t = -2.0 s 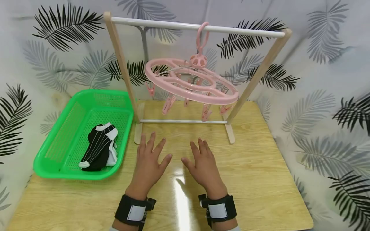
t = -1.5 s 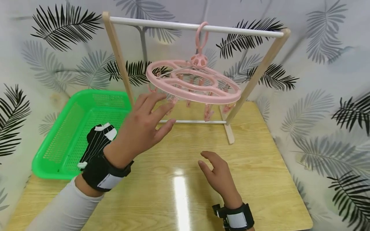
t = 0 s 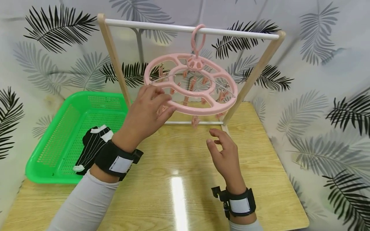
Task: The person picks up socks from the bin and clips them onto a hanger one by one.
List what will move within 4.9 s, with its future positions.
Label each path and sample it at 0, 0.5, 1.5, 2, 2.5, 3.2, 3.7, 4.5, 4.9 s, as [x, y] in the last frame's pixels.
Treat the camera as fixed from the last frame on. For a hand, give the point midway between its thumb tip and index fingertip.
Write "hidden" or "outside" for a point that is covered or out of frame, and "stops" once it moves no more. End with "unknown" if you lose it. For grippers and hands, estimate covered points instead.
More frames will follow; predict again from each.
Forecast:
black pinstriped sock with white cuff: [92, 148] [92, 148] [92, 148] [92, 148] [96, 145] [98, 143] [99, 143] [104, 132] [122, 135]
left hand: [175, 105] [172, 108] [170, 107] [171, 107] [134, 100] [103, 129] [103, 134] [109, 117] [126, 124]
right hand: [207, 133] [199, 120] [187, 124] [191, 124] stops

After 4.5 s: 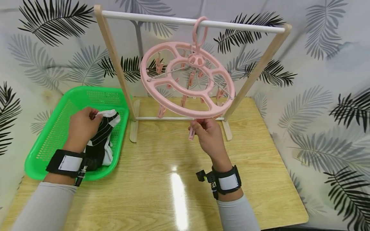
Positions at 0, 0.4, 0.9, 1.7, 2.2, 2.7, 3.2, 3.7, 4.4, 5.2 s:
black pinstriped sock with white cuff: [103, 128] [122, 132] [151, 148] [182, 153] [184, 151] [184, 149] [182, 148] [178, 151] [177, 149] [168, 143]
left hand: [108, 114] [125, 120] [153, 135] [182, 141] [186, 136] [185, 135] [180, 127] [187, 113] [181, 116] [174, 117]
right hand: [192, 121] [191, 120] [191, 122] [191, 123] [190, 123] [190, 125] [188, 126] [184, 126] [180, 127] [203, 128]

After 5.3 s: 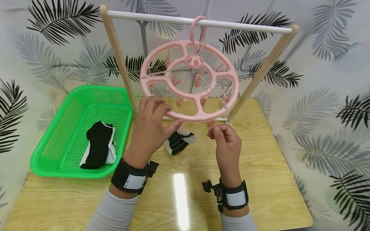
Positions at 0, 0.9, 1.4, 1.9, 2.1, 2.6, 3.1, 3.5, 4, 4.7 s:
left hand: [178, 117] [174, 117] [173, 117] [171, 117] [170, 117] [169, 116] [168, 113] [169, 108] [167, 106] [115, 113]
right hand: [212, 127] [207, 117] [205, 119] [204, 121] [203, 125] stops

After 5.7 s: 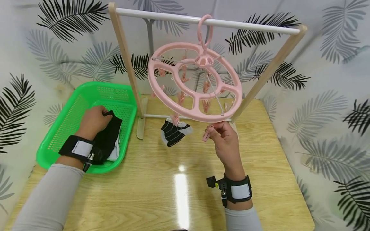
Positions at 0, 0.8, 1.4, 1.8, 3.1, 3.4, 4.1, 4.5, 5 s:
plain black sock: [108, 136] [145, 152] [177, 158] [183, 157] [191, 150] [191, 151] [192, 150] [194, 149] [194, 146]
left hand: [116, 117] [153, 140] [176, 142] [183, 142] [185, 136] [183, 134] [189, 112] [187, 114] [185, 117]
right hand: [208, 127] [207, 126] [205, 127] [202, 128] [194, 131] stops

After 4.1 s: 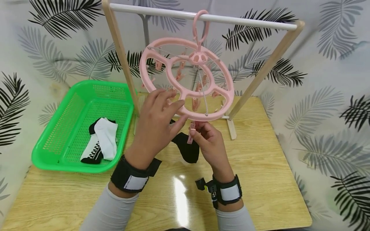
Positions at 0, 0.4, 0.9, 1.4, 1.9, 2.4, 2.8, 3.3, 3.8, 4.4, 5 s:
pink round clip hanger: [188, 76] [194, 77] stops
plain black sock: [188, 148] [190, 146] [190, 143] [177, 135] stops
left hand: [186, 110] [184, 112] [182, 114] [179, 113] [176, 113] [170, 112] [169, 113] [169, 113] [168, 112] [147, 96] [111, 117]
right hand: [191, 129] [192, 128] [192, 128] [196, 129] [222, 125] [215, 118] [208, 122] [209, 127] [213, 129] [210, 130] [208, 132]

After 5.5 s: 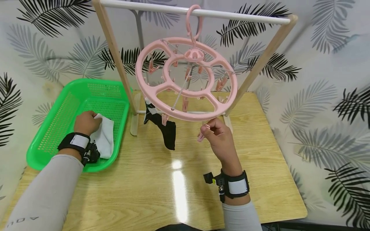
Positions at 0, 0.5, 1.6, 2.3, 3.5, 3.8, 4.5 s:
plain white sock: [105, 135] [107, 130] [152, 129] [184, 150] [193, 149] stops
left hand: [107, 117] [111, 107] [156, 124] [186, 142] [193, 139] [192, 139] [194, 126]

